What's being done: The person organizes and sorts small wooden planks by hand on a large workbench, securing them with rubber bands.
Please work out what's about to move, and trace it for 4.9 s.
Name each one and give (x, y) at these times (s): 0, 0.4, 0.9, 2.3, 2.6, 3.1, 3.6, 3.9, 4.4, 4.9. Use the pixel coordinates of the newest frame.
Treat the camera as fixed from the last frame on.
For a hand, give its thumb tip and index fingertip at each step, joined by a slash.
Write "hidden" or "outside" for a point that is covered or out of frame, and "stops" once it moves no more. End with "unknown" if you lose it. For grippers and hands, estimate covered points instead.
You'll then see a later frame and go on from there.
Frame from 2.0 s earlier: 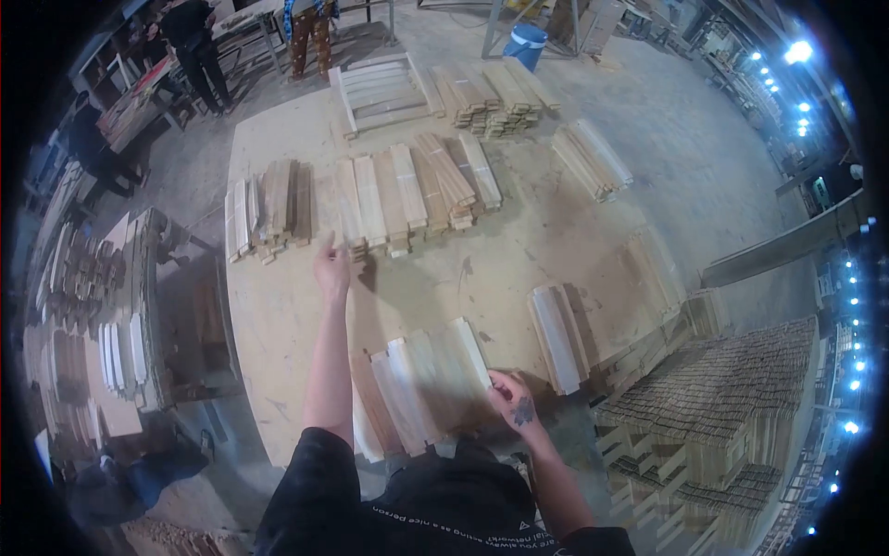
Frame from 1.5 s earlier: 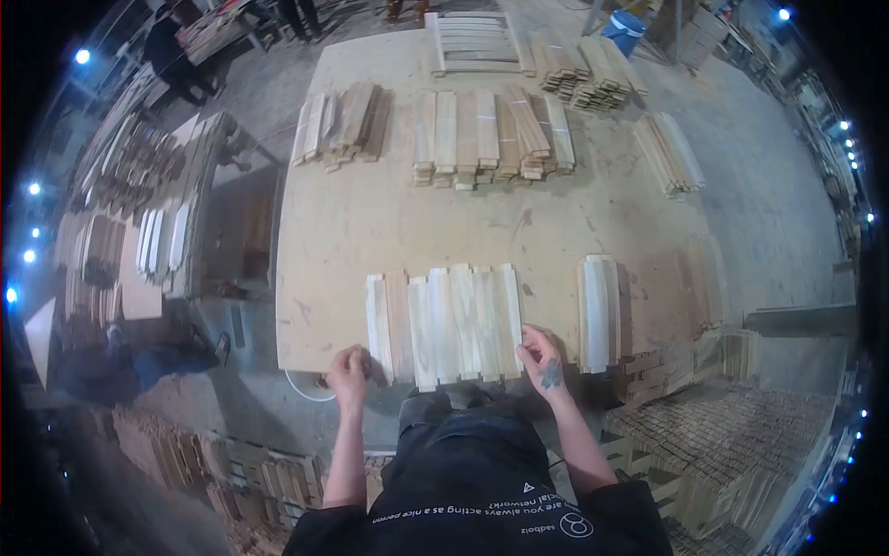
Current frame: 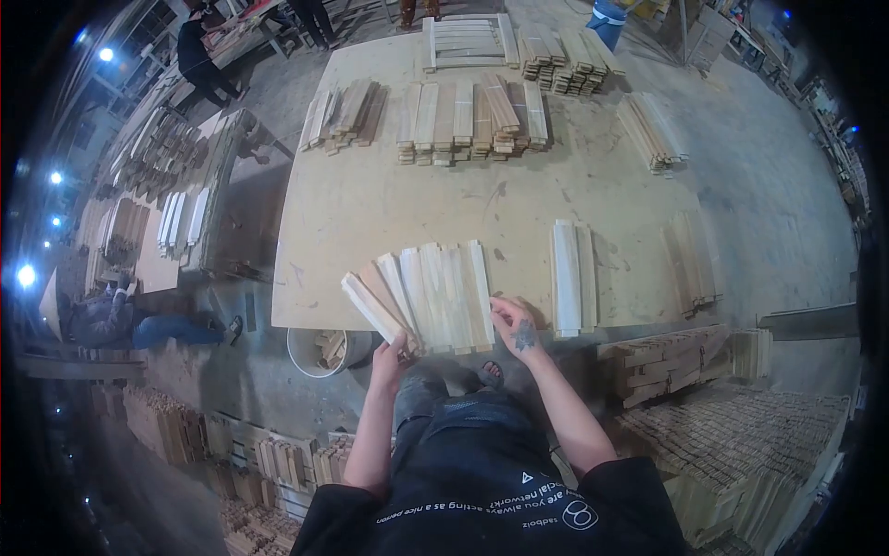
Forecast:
bunch of pale wooden planks: (425, 297) (427, 296) (434, 297) (444, 298) (445, 293) (305, 236) (312, 101) (344, 107) stops
left hand: (400, 332)/(408, 333) (410, 333)/(418, 332) (435, 331)/(451, 330) (451, 335)/(464, 336) (459, 331)/(475, 330) (333, 269)/(336, 262) (313, 122)/(299, 118) (319, 115)/(299, 118) (317, 110)/(317, 109) (292, 125)/(294, 125)
right hand: (493, 313)/(492, 298) (494, 314)/(491, 300) (496, 315)/(493, 300) (521, 346)/(512, 346) (489, 346)/(481, 349) (488, 328)/(480, 330) (468, 298)/(472, 291) stops

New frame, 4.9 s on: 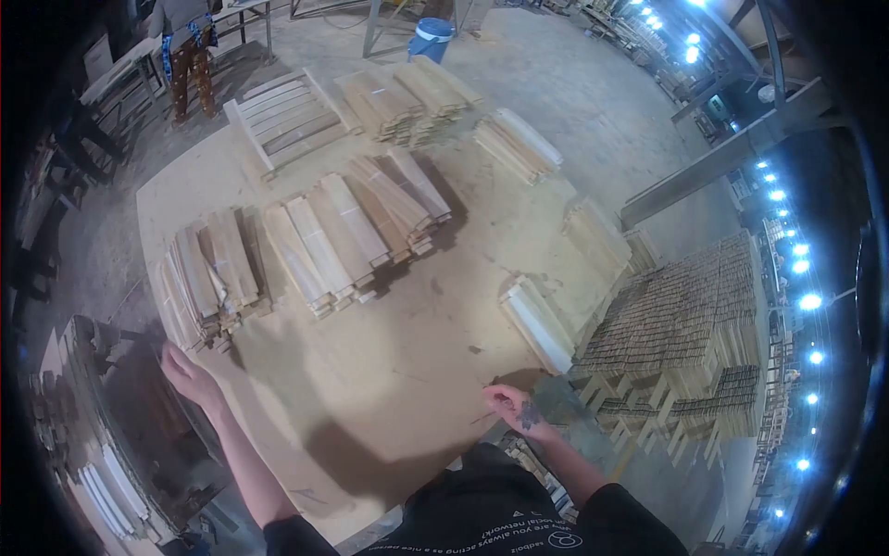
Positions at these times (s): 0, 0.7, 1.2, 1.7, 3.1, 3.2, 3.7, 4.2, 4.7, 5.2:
banded tan plank bundle: hidden hidden hidden (449, 427) (477, 378) (468, 393) (461, 405) stops
banded tan plank bundle: hidden hidden hidden hidden (419, 440) (436, 426) (449, 422) stops
banded white plank bundle: hidden hidden hidden hidden (395, 460) (395, 460) (395, 460) (389, 454) (408, 439) (436, 439)
banded white plank bundle: (538, 328) (533, 329) (515, 377) (421, 459) (333, 497) stops
left hand: (172, 350)/(169, 342) (553, 361)/(536, 368) (519, 415)/(520, 409) (460, 468)/(446, 466) (461, 454)/(422, 456) (471, 443)/(436, 440) (480, 459)/(460, 448) (411, 485)/(394, 481) (429, 468)/(413, 465) (399, 481)/(378, 484)
right hand: (493, 400)/(489, 392) (591, 377)/(585, 371) (545, 402)/(520, 406) (450, 435)/(449, 436) (506, 398)/(505, 381) (498, 415)/(492, 396) (494, 428)/(478, 402) stops

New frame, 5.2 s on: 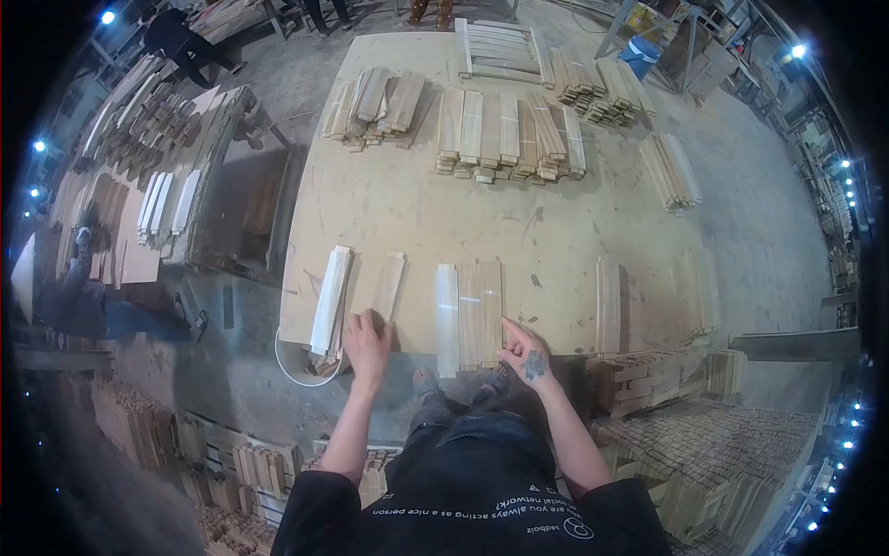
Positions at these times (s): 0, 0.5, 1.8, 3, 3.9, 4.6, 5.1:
banded cream plank bundle: (385, 295) (399, 300) (426, 318) stops
banded white plank bundle: (329, 300) (329, 300) (406, 316) stops
banded pinkish plank bundle: hidden hidden (332, 302) (385, 319) stops
left hand: (388, 327)/(371, 312) (395, 333)/(390, 321) (391, 334)/(387, 321) (360, 342)/(356, 331) (369, 353)/(376, 366) (372, 354)/(378, 364) (364, 363)/(376, 374)

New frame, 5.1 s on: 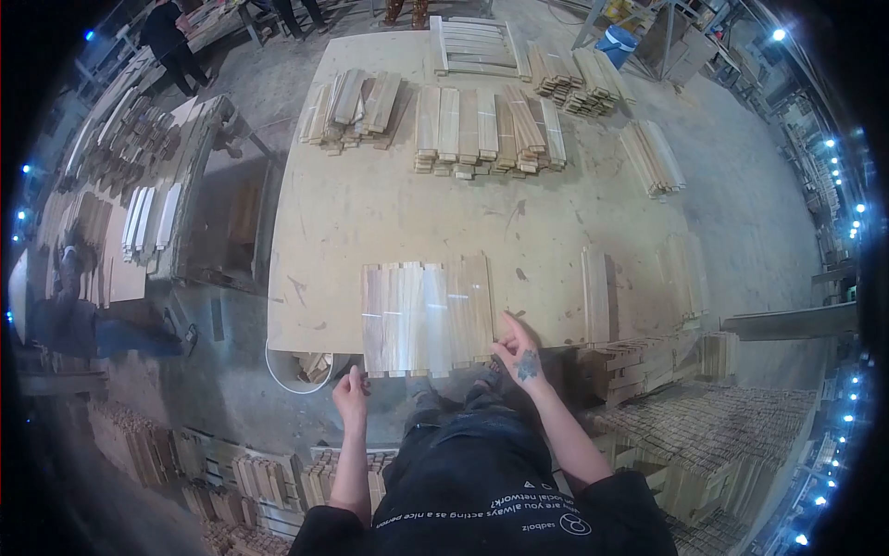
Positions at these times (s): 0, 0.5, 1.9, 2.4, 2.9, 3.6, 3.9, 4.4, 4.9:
banded tan plank bundle: (479, 307) (479, 307) (481, 316) (512, 284) (444, 186) (404, 197) (417, 194) (433, 193) (556, 138)
banded brown plank bundle: (525, 121) (525, 121) (525, 121) (525, 121) (527, 118) (508, 113) (524, 123) (544, 124) (544, 123)
left hand: (354, 367)/(366, 377) (339, 363)/(354, 372) (435, 359)/(432, 359) (488, 331)/(477, 305) (435, 217)/(433, 213) (392, 232)/(392, 228) (402, 231)/(406, 228) (419, 231)/(415, 224) (520, 208)/(508, 182)
right hand: (497, 344)/(504, 318) (491, 359)/(484, 371) (479, 359)/(465, 376) (549, 329)/(546, 324) (542, 155)/(554, 139) (513, 134)/(529, 117) (523, 147)/(539, 131) (538, 147)/(555, 139) (552, 164)/(552, 155)

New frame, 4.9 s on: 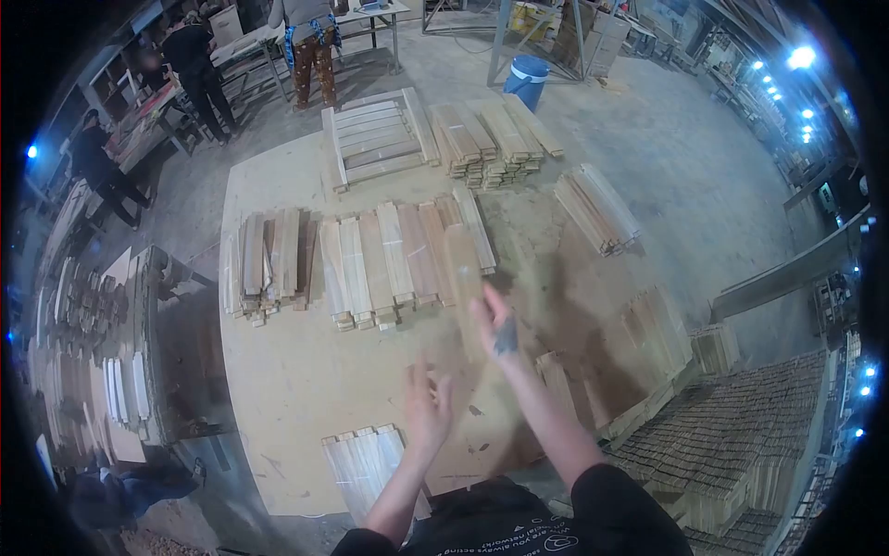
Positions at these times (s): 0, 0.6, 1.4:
banded tan plank bundle: (467, 282) (481, 226) (483, 252)
left hand: (444, 380)/(425, 352) (340, 464)/(332, 452) (366, 493)/(353, 484)
right hand: (474, 301)/(473, 284) (475, 245)/(494, 232) (509, 440)/(503, 427)

